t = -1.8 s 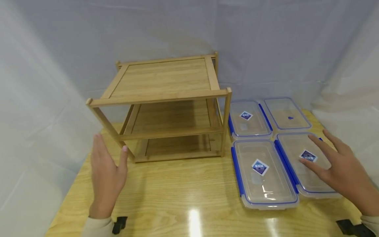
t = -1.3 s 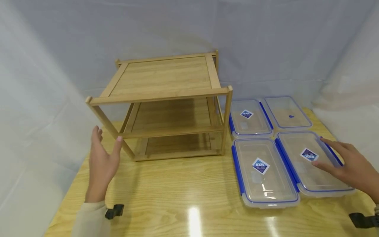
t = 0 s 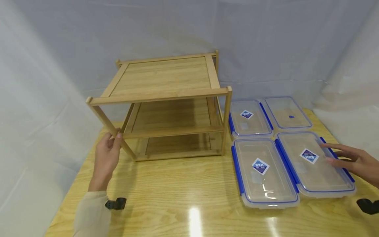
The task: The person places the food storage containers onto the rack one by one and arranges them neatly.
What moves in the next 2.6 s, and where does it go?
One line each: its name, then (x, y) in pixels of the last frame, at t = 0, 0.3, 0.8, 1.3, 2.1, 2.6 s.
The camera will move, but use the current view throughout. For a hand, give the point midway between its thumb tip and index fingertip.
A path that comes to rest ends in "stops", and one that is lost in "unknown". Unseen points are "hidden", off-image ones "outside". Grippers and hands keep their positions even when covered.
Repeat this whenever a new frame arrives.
large clear container with blue clips: (314, 164) (314, 164) (316, 164) (322, 162) (323, 136) (306, 120)
right hand: (312, 149) (313, 149) (315, 150) (323, 147) (331, 126) (318, 106)

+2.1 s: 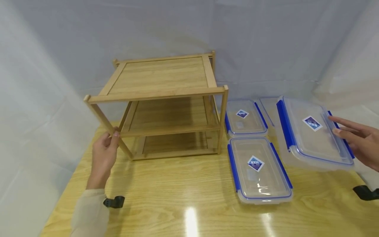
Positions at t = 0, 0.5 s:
large clear container with blue clips: (314, 134) (298, 117)
right hand: (322, 124) (309, 105)

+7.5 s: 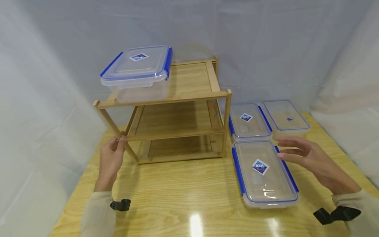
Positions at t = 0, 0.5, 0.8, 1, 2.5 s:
right hand: (272, 146) (273, 152) (271, 155) (270, 156) (277, 153)

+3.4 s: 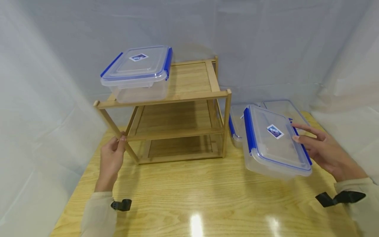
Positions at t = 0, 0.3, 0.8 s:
large clear container with blue clips: (276, 141) (278, 128) (280, 108)
right hand: (285, 130) (290, 118) (292, 100)

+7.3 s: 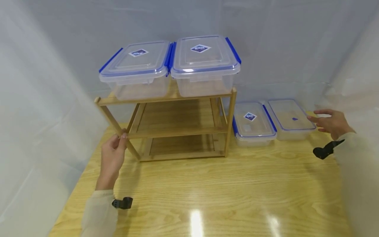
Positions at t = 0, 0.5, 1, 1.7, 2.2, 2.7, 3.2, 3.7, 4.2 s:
small clear container with blue seal and valve: (291, 118) (290, 119) (291, 121) (295, 125) (297, 128) (299, 128) (307, 125) (304, 127) (289, 133)
right hand: (299, 113) (298, 120) (299, 124) (305, 130) (307, 132) (311, 134) (322, 133) (320, 138) (308, 147)

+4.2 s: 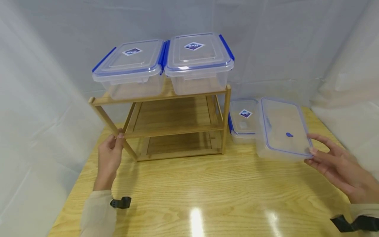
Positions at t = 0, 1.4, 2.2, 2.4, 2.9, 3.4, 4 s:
small clear container with blue seal and valve: (284, 129) (245, 163) (190, 151) (180, 144) (167, 133) (161, 127) (155, 120)
right hand: (302, 142) (271, 170) (218, 153) (207, 147) (188, 135) (177, 126) (169, 120)

